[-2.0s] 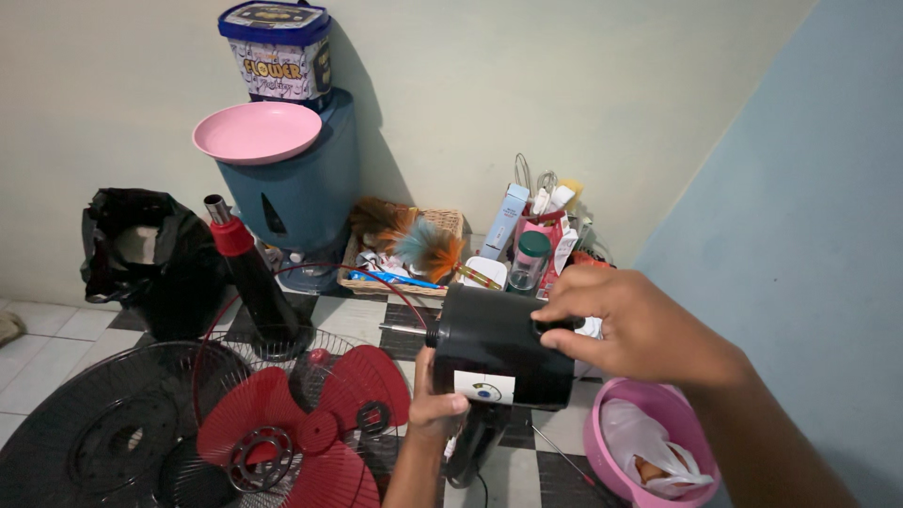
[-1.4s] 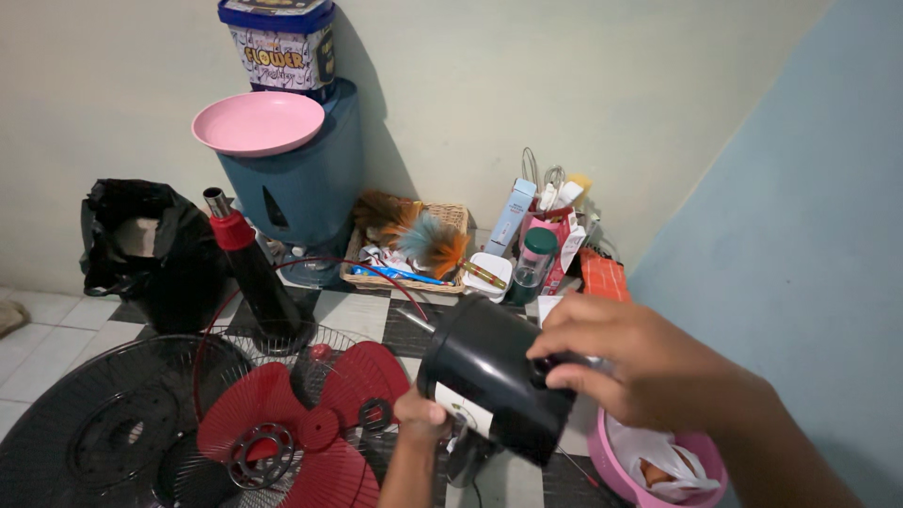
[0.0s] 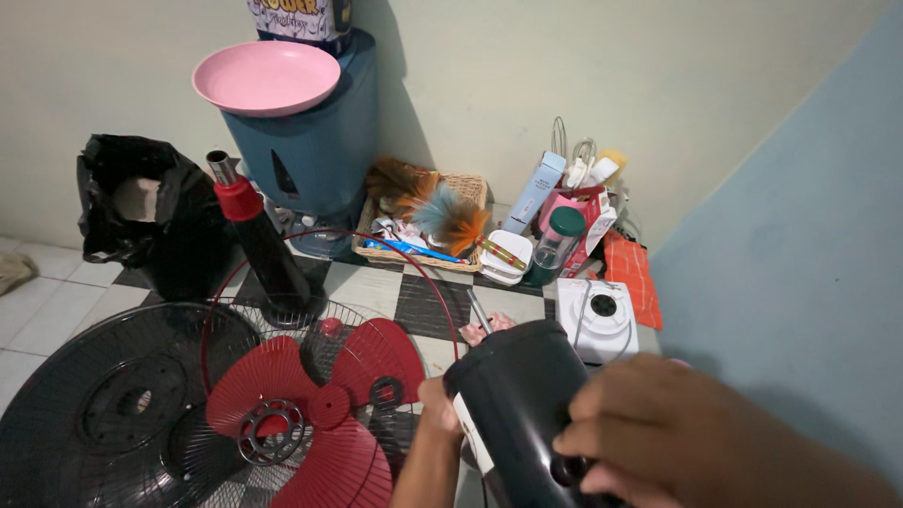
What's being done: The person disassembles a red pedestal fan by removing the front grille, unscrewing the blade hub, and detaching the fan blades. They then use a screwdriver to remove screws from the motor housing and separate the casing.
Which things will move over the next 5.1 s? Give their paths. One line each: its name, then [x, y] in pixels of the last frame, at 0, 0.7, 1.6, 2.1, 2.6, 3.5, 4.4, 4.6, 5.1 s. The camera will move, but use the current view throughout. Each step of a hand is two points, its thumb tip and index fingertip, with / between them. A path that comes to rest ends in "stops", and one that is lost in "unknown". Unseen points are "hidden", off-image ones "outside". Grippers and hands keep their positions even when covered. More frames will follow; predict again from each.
black fan motor housing: [525, 416] [534, 366] [538, 367] [547, 374] [556, 378] [551, 373] [570, 366] [575, 368] [579, 381]
left hand: [429, 386]/[512, 342] [450, 333]/[505, 308] [511, 366]/[501, 313] [550, 392]/[553, 354] [564, 380]/[562, 355] [556, 392]/[545, 357] [576, 399]/[566, 363] [578, 398]/[569, 362] [582, 399]/[561, 341]
right hand: [593, 492]/[575, 457] [573, 386]/[560, 356] [556, 369]/[543, 338] [563, 376]/[552, 346] [587, 367]/[573, 330] [582, 315]/[578, 301] [534, 363]/[545, 357] [556, 346]/[565, 345] [636, 323]/[633, 311]

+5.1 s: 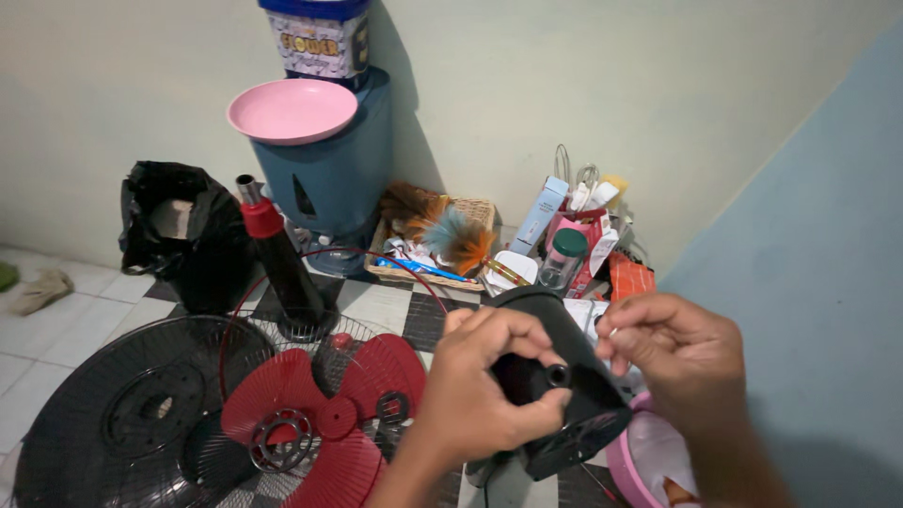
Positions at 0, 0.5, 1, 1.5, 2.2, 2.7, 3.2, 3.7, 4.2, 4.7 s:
black and red screwdriver: [608, 492] [608, 492] [608, 492] [608, 492] [594, 501] [751, 487] [765, 245] [628, 247] [621, 238] [605, 245]
small metal screw: [612, 333] [559, 367] [564, 374] hidden hidden hidden hidden hidden hidden hidden
left hand: [558, 398]/[540, 343] [565, 395]/[542, 333] [568, 394]/[543, 331] [565, 394]/[542, 336] [556, 388]/[533, 333] [551, 383]/[526, 330] [561, 380]/[536, 329] stops
right hand: [618, 331]/[616, 319] [582, 366]/[570, 354] [583, 378]/[571, 362] [698, 460]/[695, 465] [611, 507]/[614, 494] [730, 459]/[718, 431] [810, 260]/[764, 255] [633, 257]/[617, 249] [625, 242]/[602, 235] [609, 261]/[592, 246]

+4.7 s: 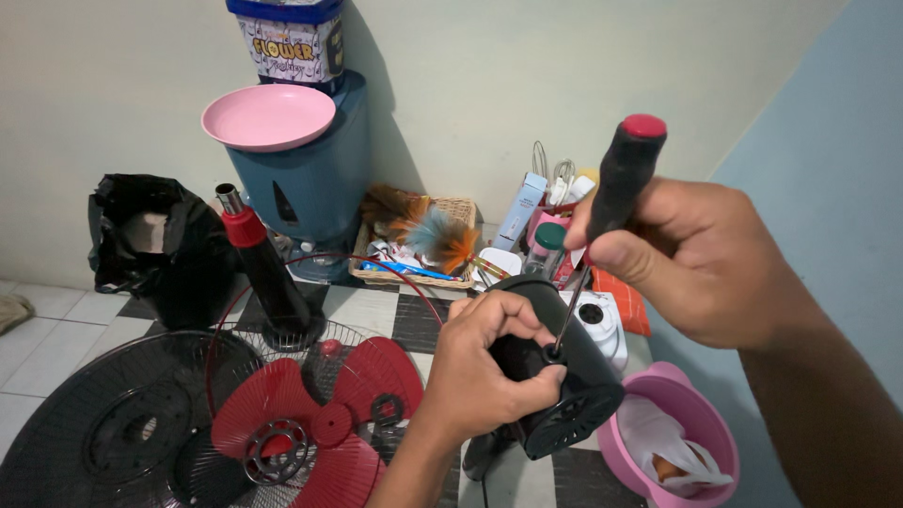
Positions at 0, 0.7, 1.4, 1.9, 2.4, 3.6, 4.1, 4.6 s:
black and red screwdriver: [600, 234] [566, 233] [549, 232] [558, 228] [560, 231] [582, 225] [591, 229] [588, 230]
right hand: [601, 250]/[583, 237] [568, 252]/[537, 235] [546, 253]/[528, 244] [555, 246]/[531, 239] [538, 268]/[541, 238] [562, 205]/[563, 146] [600, 160]/[592, 99] [610, 162]/[582, 107]

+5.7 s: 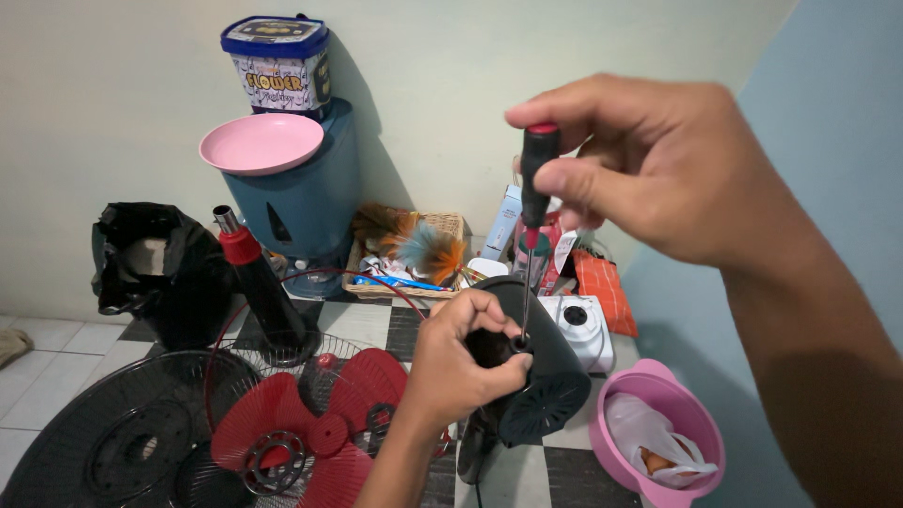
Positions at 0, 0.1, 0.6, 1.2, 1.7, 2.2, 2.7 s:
black and red screwdriver: [532, 230] [539, 230] [527, 234] [515, 240] [528, 240] [522, 239] [520, 239]
right hand: [552, 180]/[526, 126] [540, 181]/[544, 126] [534, 190]/[502, 131] [494, 214]/[503, 152] [509, 200]/[530, 158] [532, 189]/[503, 147] [537, 185]/[493, 148]

